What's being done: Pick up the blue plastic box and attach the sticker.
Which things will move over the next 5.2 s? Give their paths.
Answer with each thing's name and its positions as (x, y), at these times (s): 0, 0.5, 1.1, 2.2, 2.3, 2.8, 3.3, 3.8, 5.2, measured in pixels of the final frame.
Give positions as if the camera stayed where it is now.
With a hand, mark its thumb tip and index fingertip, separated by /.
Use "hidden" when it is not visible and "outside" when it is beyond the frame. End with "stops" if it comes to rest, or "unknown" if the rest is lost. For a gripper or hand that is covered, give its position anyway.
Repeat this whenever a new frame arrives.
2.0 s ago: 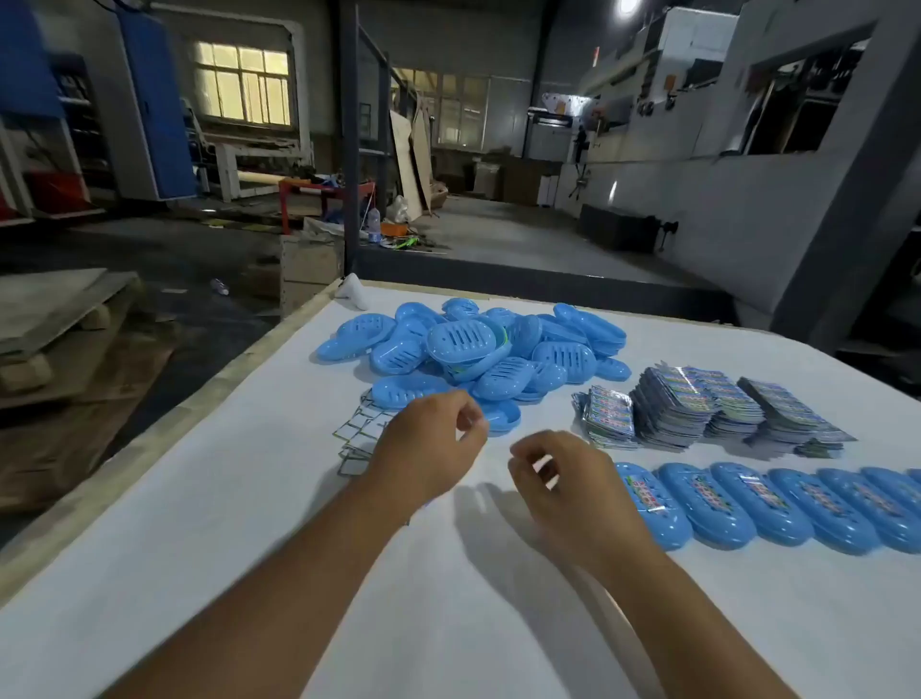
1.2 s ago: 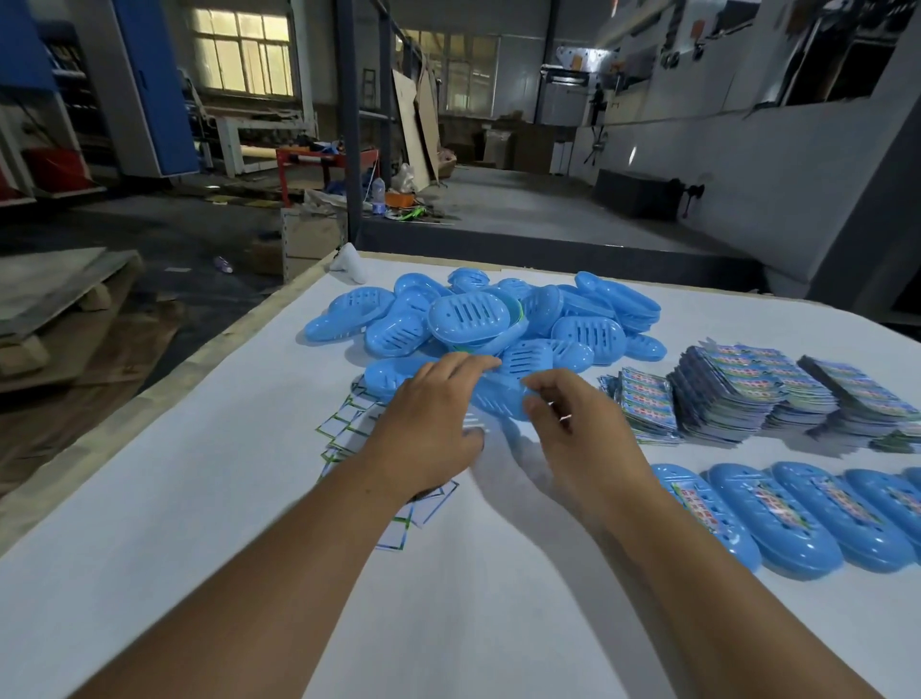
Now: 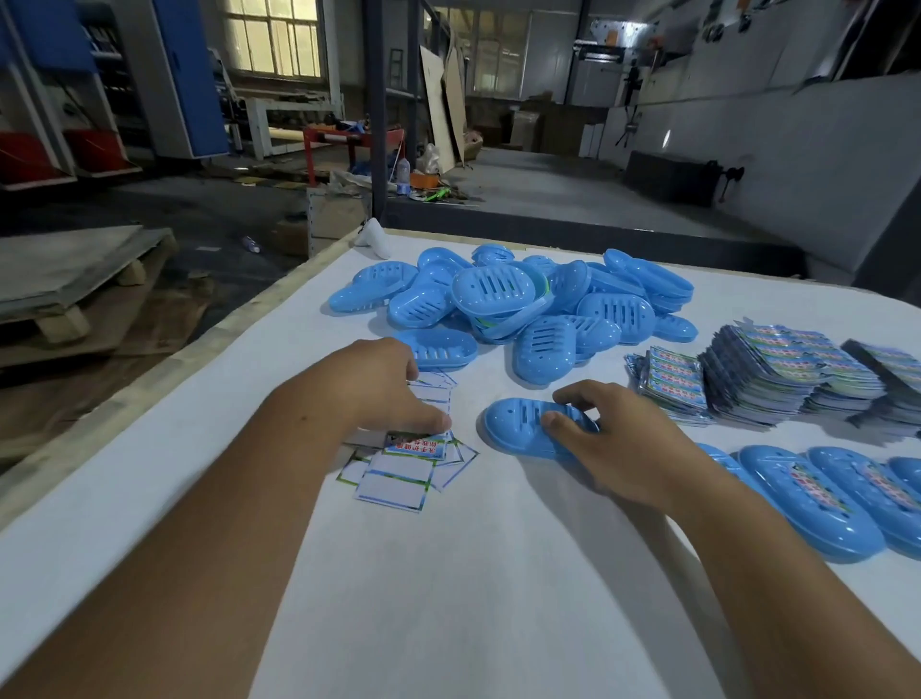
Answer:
mostly empty white sticker sheet: (424, 419) (423, 420) (454, 376) (538, 346) (539, 349) (530, 333) (532, 325) (528, 320) (586, 339)
small colorful sticker: (414, 448) (412, 447) (456, 398) (538, 375) (538, 376) (534, 370) (531, 364) (527, 357) hidden
left hand: (450, 420)/(414, 378) (449, 427)/(418, 373) (474, 357)/(449, 349) (523, 360)/(527, 378) (526, 361)/(531, 378) (536, 374)/(540, 390) (543, 354)/(528, 374) (511, 336)/(503, 316) (536, 371)/(548, 382)
right hand: (546, 409)/(553, 396) (547, 410)/(552, 398) (551, 375)/(544, 369) (550, 366)/(572, 362) (545, 366)/(557, 380) (549, 383)/(536, 389) (539, 375)/(532, 394) (556, 364)/(543, 380) (548, 369)/(537, 391)

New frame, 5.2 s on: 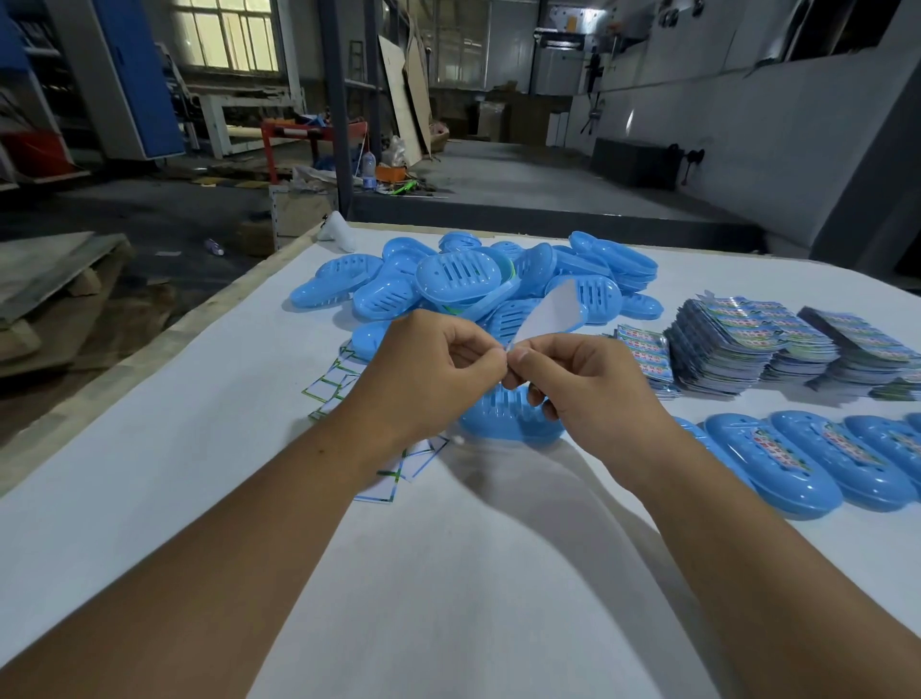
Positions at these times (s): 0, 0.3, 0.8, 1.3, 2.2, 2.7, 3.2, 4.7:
mostly empty white sticker sheet: (548, 317) (533, 322) (506, 312) (517, 322) (495, 338) (383, 414) (392, 423) hidden
small colorful sticker: hidden hidden (481, 347) (461, 337) (428, 307) (432, 289) (475, 319) (524, 353)
left hand: (501, 353)/(513, 364) (496, 357)/(498, 374) (444, 342)/(451, 358) (430, 328)/(430, 350) (397, 304)/(400, 328) (401, 270)/(404, 279) (447, 302)/(458, 307) (484, 323)/(469, 363)
right hand: (513, 350)/(502, 374) (511, 358)/(504, 383) (530, 360)/(529, 386) (544, 351)/(543, 382) (519, 357)/(516, 381) (420, 418)/(441, 458) (512, 333)/(501, 366) (552, 355)/(549, 367)

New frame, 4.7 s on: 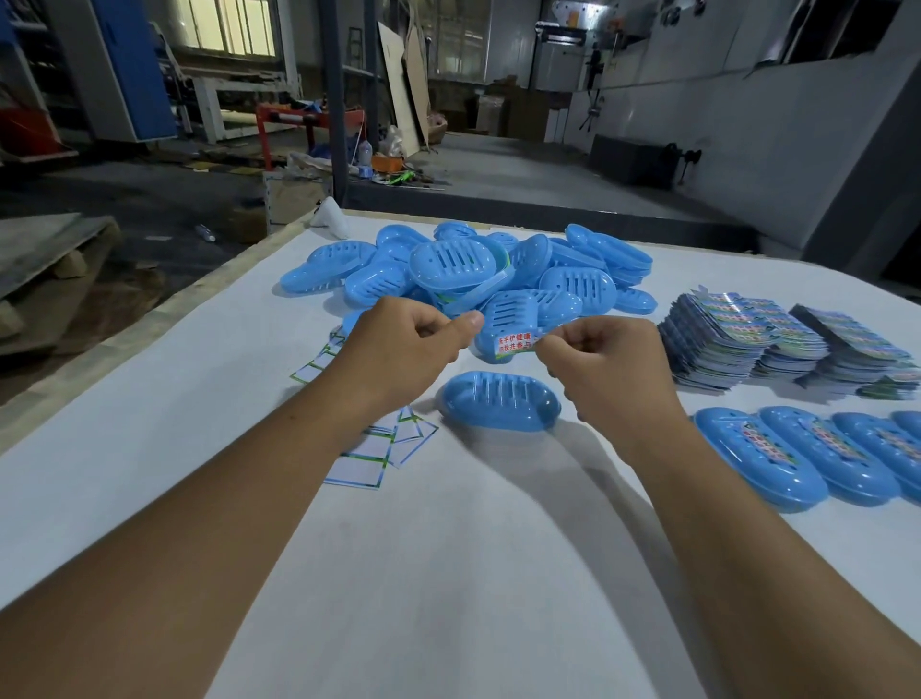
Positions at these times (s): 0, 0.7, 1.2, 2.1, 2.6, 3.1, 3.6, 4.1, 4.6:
blue plastic soap box: (499, 401) (499, 401) (503, 406) (505, 408) (505, 410) (501, 405) (531, 422) (623, 447) (692, 433)
small colorful sticker: (517, 342) (504, 346) (500, 379) (507, 385) (503, 385) (499, 386) (538, 420) (630, 446) (704, 431)
left hand: (477, 310)/(461, 350) (489, 348)/(481, 361) (493, 374)/(474, 393) (499, 378)/(464, 389) (502, 373)/(465, 370) (484, 352)/(455, 354) (455, 332)/(438, 333) (469, 342)/(450, 341) (475, 347)/(455, 354)
right hand: (545, 344)/(541, 356) (541, 352)/(537, 369) (512, 367)/(547, 403) (509, 383)/(550, 409) (517, 371)/(547, 403) (511, 366)/(524, 356) (489, 437)/(532, 384) (579, 449)/(640, 402) (655, 432)/(714, 402)

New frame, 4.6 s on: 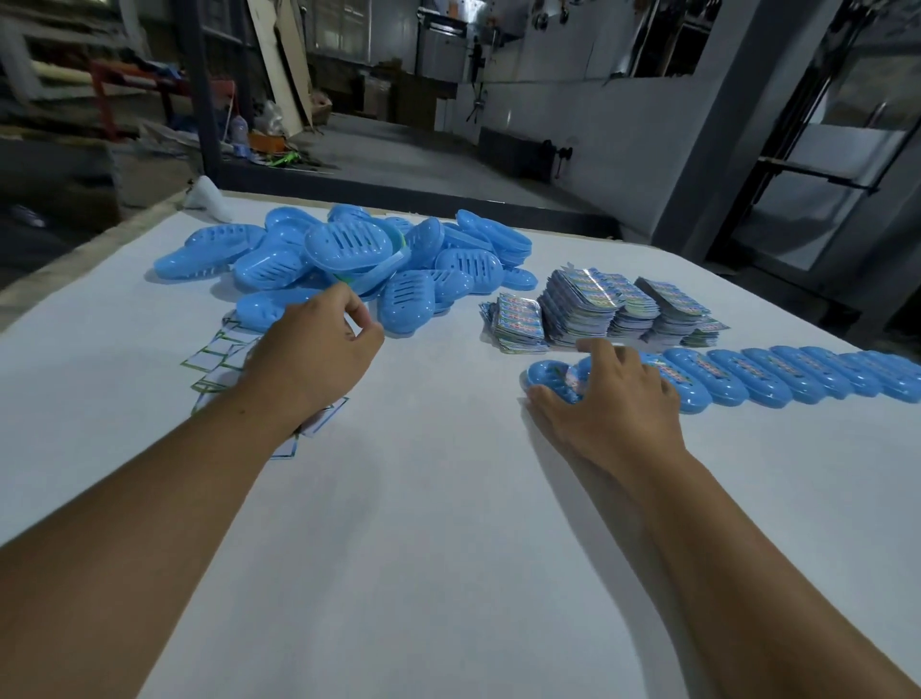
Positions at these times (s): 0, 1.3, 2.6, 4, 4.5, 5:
blue plastic soap box: (564, 382) hidden (537, 391) hidden hidden hidden
blue plastic soap box: (406, 301) (418, 356) (408, 360) (400, 362) stops
colorful printed sticker sheet: (520, 317) (520, 317) (509, 309) (401, 332) (402, 328) (399, 294)
small colorful sticker: hidden hidden hidden (396, 292) (397, 287) (358, 293)
left hand: (377, 321)/(358, 328) (420, 374)/(410, 305) (421, 360)/(399, 333) (358, 285)/(361, 308) (358, 283)/(364, 305) (379, 292)/(361, 280)
right hand: (535, 382)/(578, 355) (443, 321)/(430, 330) (528, 333)/(523, 337) (415, 284)/(429, 261) (415, 279)/(424, 268) (412, 311)/(431, 260)

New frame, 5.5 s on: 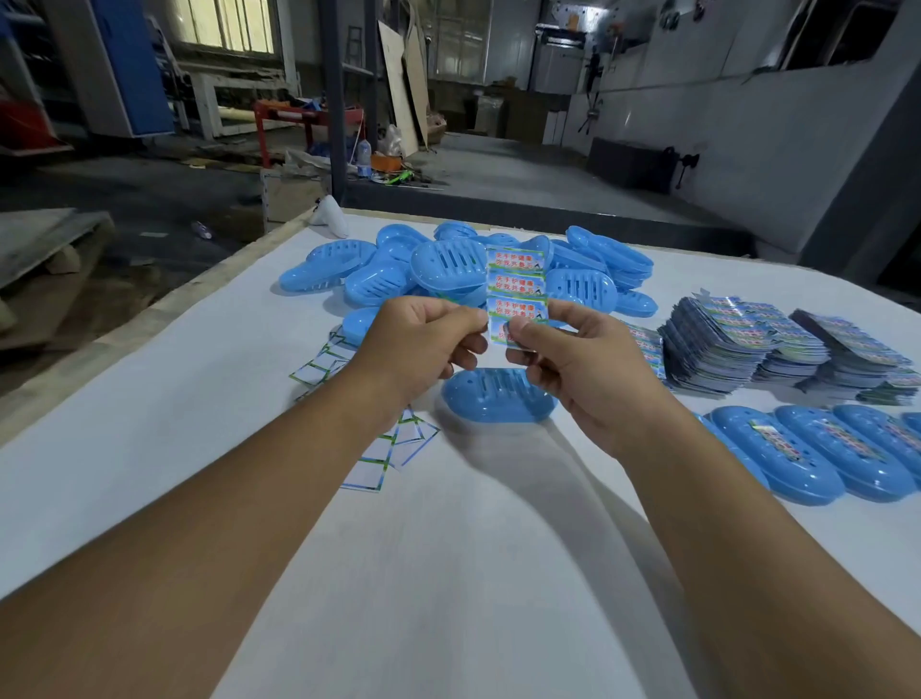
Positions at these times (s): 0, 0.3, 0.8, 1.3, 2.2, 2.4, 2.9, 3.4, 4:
colorful printed sticker sheet: (517, 295) (515, 296) (499, 300) (502, 292) (492, 309) stops
small colorful sticker: (514, 331) (512, 332) (505, 333) (510, 336) (520, 342) (520, 342) (515, 340) (530, 335) (570, 332)
left hand: (483, 315)/(486, 332) (486, 325)/(490, 351) (483, 330)/(492, 347) (492, 337)/(502, 344) (469, 335)/(466, 349) (470, 336)/(468, 351) (465, 335)/(468, 346) (456, 329)/(460, 341) (454, 331)/(453, 341)
right hand: (509, 324)/(509, 309) (510, 323)/(513, 308) (505, 320)/(521, 336) (511, 342)/(499, 359) (549, 344)/(533, 368) (550, 344)/(536, 369) (540, 343)/(529, 363) (564, 340)/(551, 363) (576, 342)/(570, 369)

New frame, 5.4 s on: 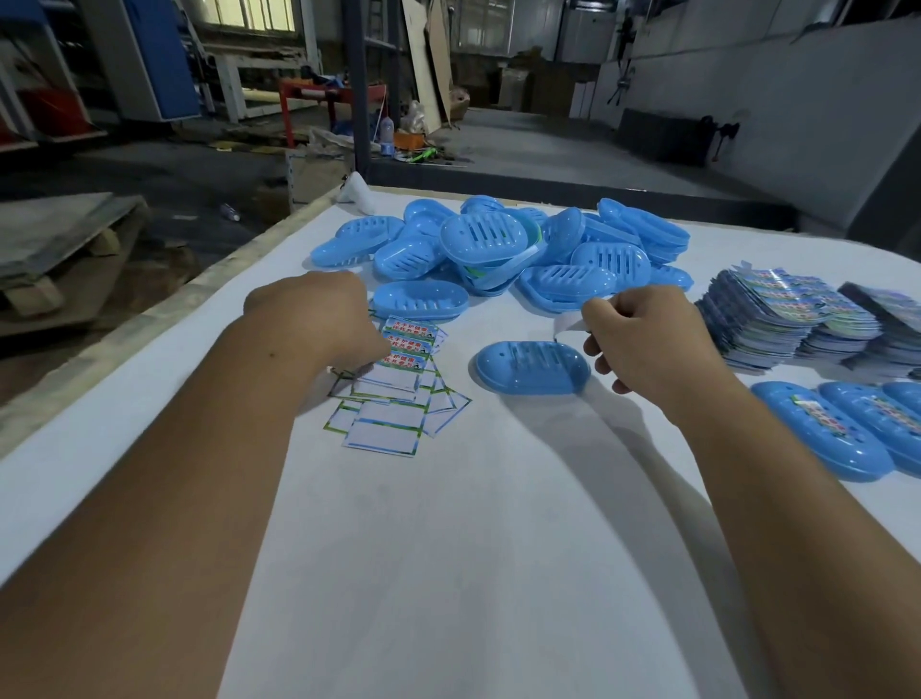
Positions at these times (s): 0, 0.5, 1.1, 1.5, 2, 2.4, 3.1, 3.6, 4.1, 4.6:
small colorful sticker: (570, 321) (541, 314) (539, 309) (526, 311) (532, 317) (542, 334) (536, 355) stops
left hand: (374, 349)/(346, 339) (527, 308)/(525, 322) (538, 300)/(532, 323) (508, 299)/(501, 321) (515, 303)/(509, 326) (519, 323)/(501, 348) (520, 348)/(503, 365) (527, 344)/(500, 359) (533, 339)/(501, 332) (515, 298)/(485, 319)
right hand: (599, 311)/(592, 345) (569, 311)/(573, 338) (553, 306)/(546, 332) (576, 312)/(563, 323) (554, 311)/(563, 341) (566, 325)/(581, 356) (551, 348)/(577, 371) (555, 346)/(588, 369) (544, 346)/(600, 351) (579, 296)/(610, 336)

